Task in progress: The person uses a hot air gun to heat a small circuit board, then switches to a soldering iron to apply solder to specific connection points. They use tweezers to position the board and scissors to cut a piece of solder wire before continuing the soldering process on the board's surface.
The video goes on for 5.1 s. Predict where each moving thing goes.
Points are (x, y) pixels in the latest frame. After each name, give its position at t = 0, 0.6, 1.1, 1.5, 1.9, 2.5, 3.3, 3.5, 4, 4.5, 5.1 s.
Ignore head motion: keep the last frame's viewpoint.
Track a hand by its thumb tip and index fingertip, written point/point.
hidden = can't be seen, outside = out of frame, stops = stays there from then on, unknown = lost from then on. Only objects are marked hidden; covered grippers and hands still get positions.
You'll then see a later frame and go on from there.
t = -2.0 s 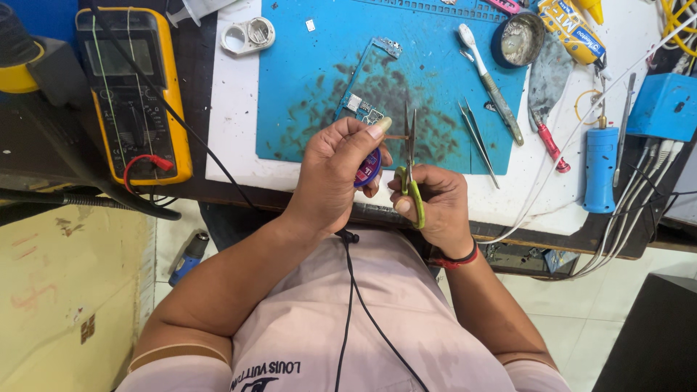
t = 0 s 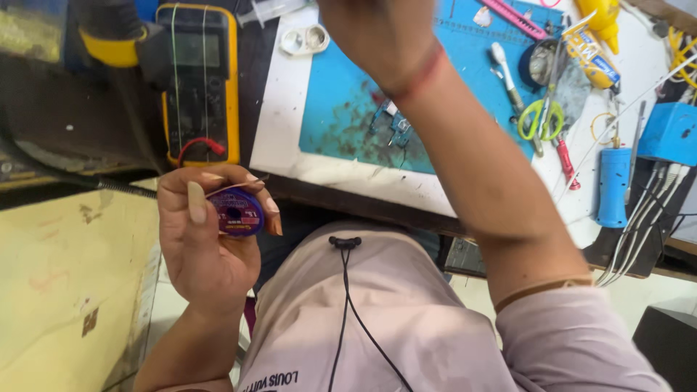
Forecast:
black soldering iron: hidden (481, 141) (466, 151) (454, 167) (452, 173) (449, 174) (445, 175) stops
left hand: (201, 196)/(219, 186) (409, 116)/(411, 108) (403, 125)/(415, 109) (401, 125)/(410, 108) (399, 126)/(409, 110) (398, 126)/(409, 112) (400, 124)/(407, 110) stops

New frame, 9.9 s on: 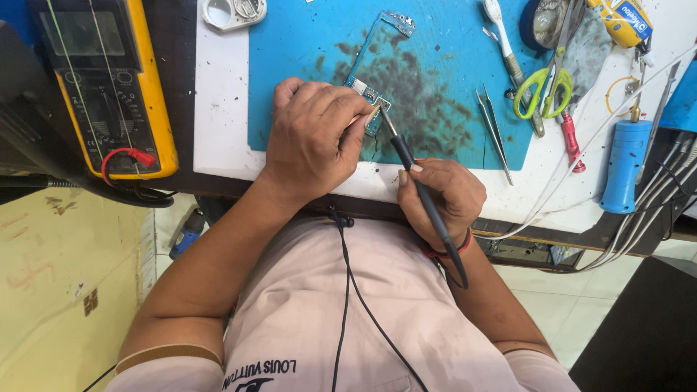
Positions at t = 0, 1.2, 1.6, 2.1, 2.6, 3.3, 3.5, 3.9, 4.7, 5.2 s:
black soldering iron: (417, 182) (417, 181) (419, 181) (418, 181) (419, 181) (429, 174) (426, 177) (421, 178) (417, 182) (425, 178)
left hand: (366, 115)/(363, 115) (366, 116)/(363, 114) (366, 116)/(363, 114) (365, 115)/(362, 113) (366, 115)/(363, 113) (370, 110)/(366, 105) (372, 110)/(369, 105) (371, 109)/(371, 103) (372, 109)/(370, 104) (365, 107)/(364, 102)
right hand: (404, 173)/(416, 171) (403, 173)/(417, 171) (406, 173)/(420, 171) (404, 174)/(418, 171) (405, 173)/(418, 171) (418, 166)/(431, 160) (415, 168)/(428, 164) (409, 173)/(421, 167) (404, 172)/(416, 170) (414, 169)/(428, 166)

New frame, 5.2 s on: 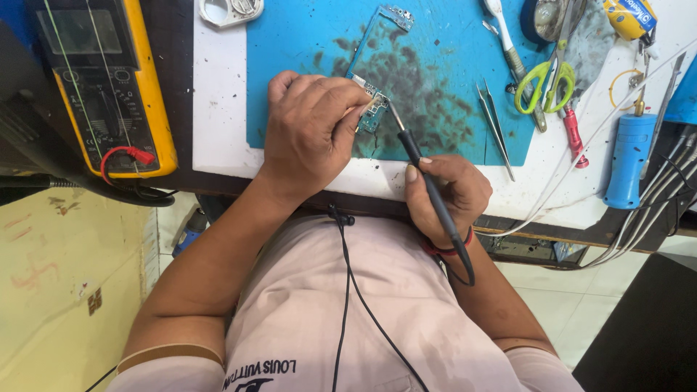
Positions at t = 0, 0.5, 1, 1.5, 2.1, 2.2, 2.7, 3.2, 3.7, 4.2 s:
purple spool of desoldering wick: hidden hidden hidden (301, 104) (274, 81) stops
black soldering iron: (425, 175) (421, 176) (439, 166) (431, 177) (438, 176) (433, 176) (420, 176) (415, 174) stops
small blue circuit board: (366, 87) (366, 87) (366, 87) (366, 87) (363, 98) stops
left hand: (364, 105)/(362, 99) (361, 102)/(358, 93) (347, 94)/(343, 89) (356, 120)/(323, 76) (339, 134)/(356, 75) (336, 130)/(362, 79) (343, 145)/(329, 127) stops
right hand: (414, 167)/(427, 164) (409, 169)/(421, 165) (430, 161)/(443, 154) (426, 175)/(430, 168) (425, 166)/(436, 158) (417, 166)/(428, 157) (398, 163)/(410, 158) stops

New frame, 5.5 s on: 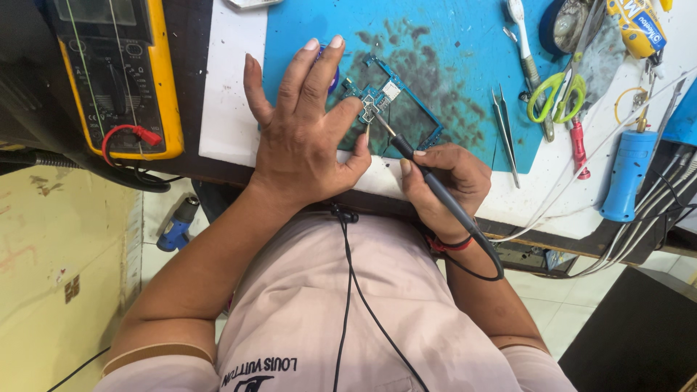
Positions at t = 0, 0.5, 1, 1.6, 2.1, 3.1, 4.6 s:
black soldering iron: (427, 176) (482, 157) (468, 174) (471, 170) (445, 179) (435, 167) (435, 169)
left hand: (359, 138)/(348, 120) (361, 142)/(360, 100) (353, 137)/(384, 57) (366, 135)/(371, 55) (374, 128)/(368, 55) (376, 125)/(372, 57) (377, 124)/(371, 62)
right hand: (409, 163)/(420, 159) (472, 142)/(479, 142) (459, 164)/(459, 155) (455, 161)/(467, 148) (421, 155)/(434, 150) stops

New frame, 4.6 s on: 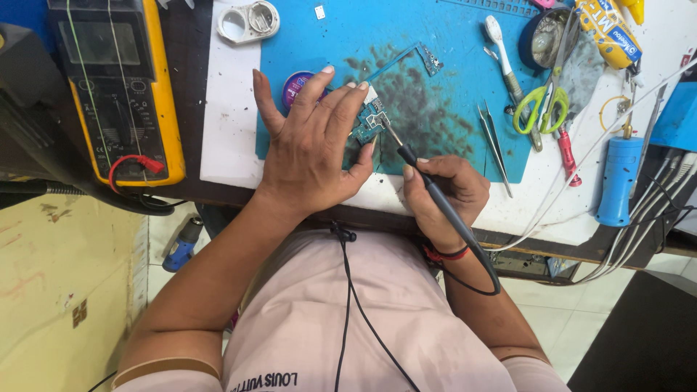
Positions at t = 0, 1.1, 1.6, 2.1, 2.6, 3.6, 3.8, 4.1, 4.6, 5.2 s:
black soldering iron: (429, 183) (429, 183) (429, 182) (455, 172) (435, 192) (435, 177) (437, 179) (435, 178) (432, 170) (431, 169)
left hand: (371, 143)/(363, 87) (371, 142)/(363, 86) (371, 142)/(364, 86) (371, 143)/(363, 87) (379, 152)/(365, 89) (376, 148)/(374, 90) (375, 158)/(375, 91) (377, 153)/(374, 92) stops
right hand: (411, 168)/(425, 166) (411, 169)/(425, 166) (412, 167)/(425, 166) (440, 153)/(452, 153) (429, 184)/(428, 175) (416, 160)/(430, 156) (416, 161)/(430, 156) (416, 161)/(431, 156) (412, 155)/(426, 152) (412, 155)/(426, 152)

